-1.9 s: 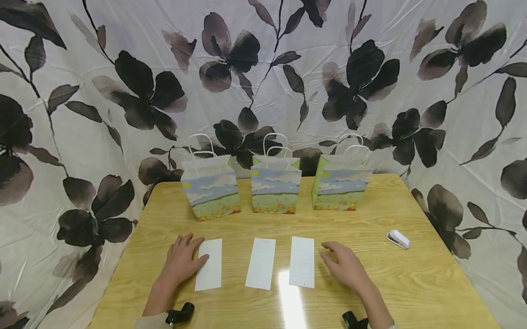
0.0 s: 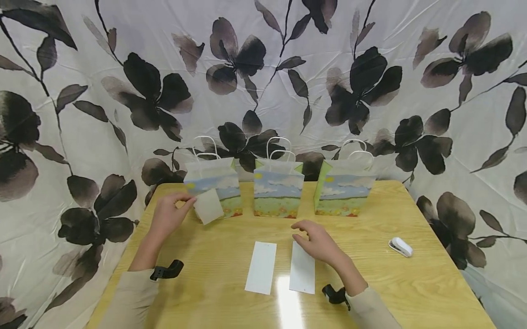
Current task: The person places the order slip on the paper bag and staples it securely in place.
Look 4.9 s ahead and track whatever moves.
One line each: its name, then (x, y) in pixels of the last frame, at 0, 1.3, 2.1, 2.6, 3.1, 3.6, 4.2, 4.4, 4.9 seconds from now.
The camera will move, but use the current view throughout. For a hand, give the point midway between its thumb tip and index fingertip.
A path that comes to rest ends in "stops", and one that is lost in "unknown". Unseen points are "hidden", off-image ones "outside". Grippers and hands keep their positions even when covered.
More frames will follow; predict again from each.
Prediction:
white order slip: (208, 207) (205, 195) (210, 200) (212, 200) (213, 201) stops
landscape-print paper bag: (215, 188) (217, 192) (219, 196) (219, 199) (219, 201) stops
left hand: (189, 198) (190, 179) (196, 181) (193, 178) (199, 183) stops
right hand: (283, 230) (221, 163) (214, 173) (213, 179) (215, 179) (214, 181) stops

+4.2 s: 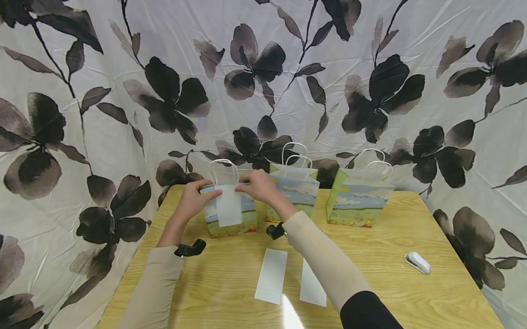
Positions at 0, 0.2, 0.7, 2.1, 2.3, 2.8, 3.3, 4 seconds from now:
right hand: (229, 188) (229, 188) (228, 189) (301, 194) (333, 201) (389, 223) (404, 245) (405, 257)

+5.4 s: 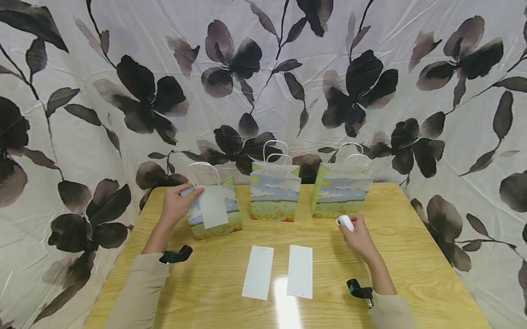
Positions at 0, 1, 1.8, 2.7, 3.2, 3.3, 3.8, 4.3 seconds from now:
small white stapler: (346, 223) (288, 213) (236, 194) (210, 182) stops
right hand: (334, 221) (274, 213) (225, 195) (200, 183) (198, 185) stops

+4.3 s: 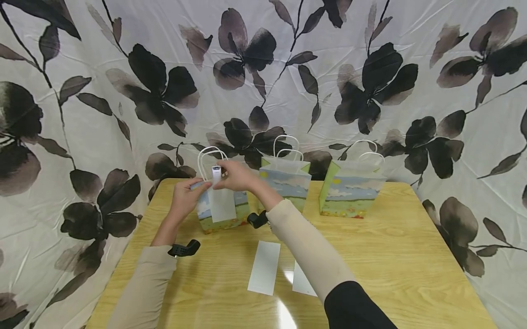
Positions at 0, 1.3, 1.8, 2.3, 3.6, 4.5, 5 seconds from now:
small white stapler: (217, 175) (216, 175) (215, 174) (216, 174) (272, 161) (352, 210) (374, 228)
left hand: (204, 182) (205, 181) (205, 180) (204, 181) (204, 179) (170, 198) (195, 234)
right hand: (208, 181) (208, 180) (208, 178) (207, 179) (255, 165) (333, 209) (357, 223)

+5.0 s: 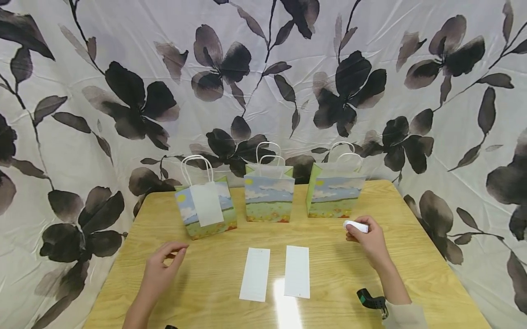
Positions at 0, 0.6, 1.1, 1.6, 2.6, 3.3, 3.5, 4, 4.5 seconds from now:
white order slip: (255, 274) (255, 274) (255, 274) (255, 275) (254, 273) (255, 269) (257, 271) (259, 257) (252, 231)
small white stapler: (357, 227) (361, 235) (362, 240) (364, 240) stops
left hand: (181, 245) (221, 256) (238, 253) (245, 254) (245, 254) (243, 249) (242, 246) (237, 236) (239, 218)
right hand: (341, 222) (350, 229) (350, 235) (352, 237) (352, 238) (352, 237) (352, 233) (311, 223) (287, 186)

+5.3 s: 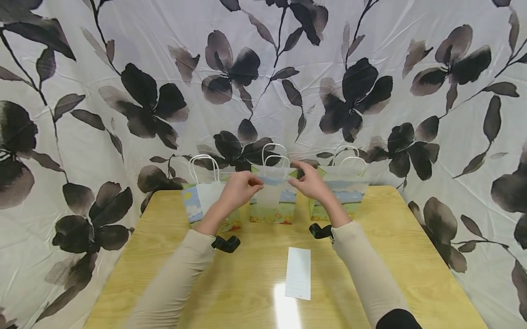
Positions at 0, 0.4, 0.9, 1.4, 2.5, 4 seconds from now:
right hand: (281, 170) (281, 175) (281, 177) (281, 178) (274, 176) (330, 221)

